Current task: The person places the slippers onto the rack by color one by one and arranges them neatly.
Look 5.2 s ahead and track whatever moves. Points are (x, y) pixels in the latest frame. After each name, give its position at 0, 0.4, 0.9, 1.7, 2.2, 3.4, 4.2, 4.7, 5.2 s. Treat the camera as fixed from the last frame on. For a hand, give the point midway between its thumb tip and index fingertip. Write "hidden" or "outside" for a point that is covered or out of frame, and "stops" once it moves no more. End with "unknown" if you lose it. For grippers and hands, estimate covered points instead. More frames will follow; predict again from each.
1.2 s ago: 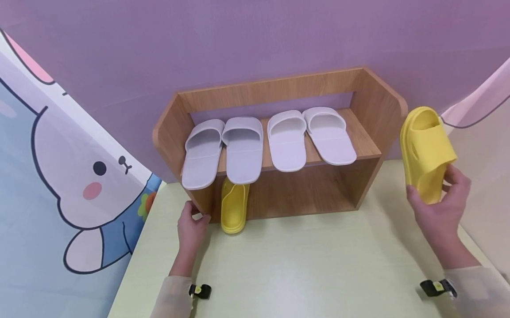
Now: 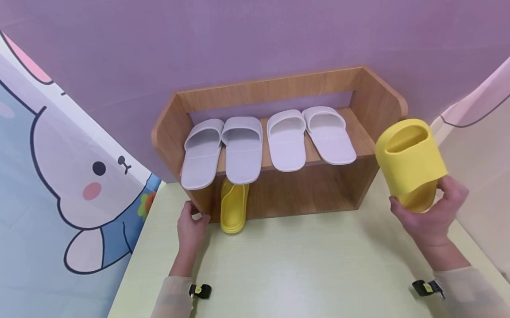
yellow slipper: (411, 165) (383, 180) (350, 198) (313, 206) (297, 201) (278, 190) (270, 188) (265, 190) (260, 194)

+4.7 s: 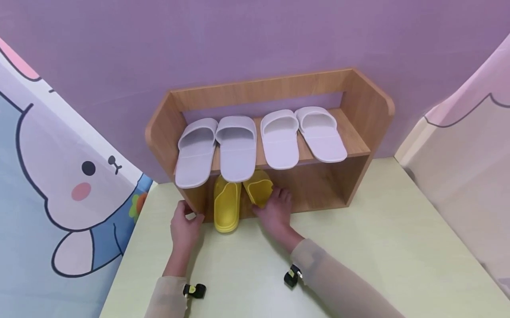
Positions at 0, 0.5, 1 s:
yellow slipper: (258, 189) (254, 193) (250, 197)
right hand: (261, 198) (255, 202) (247, 207)

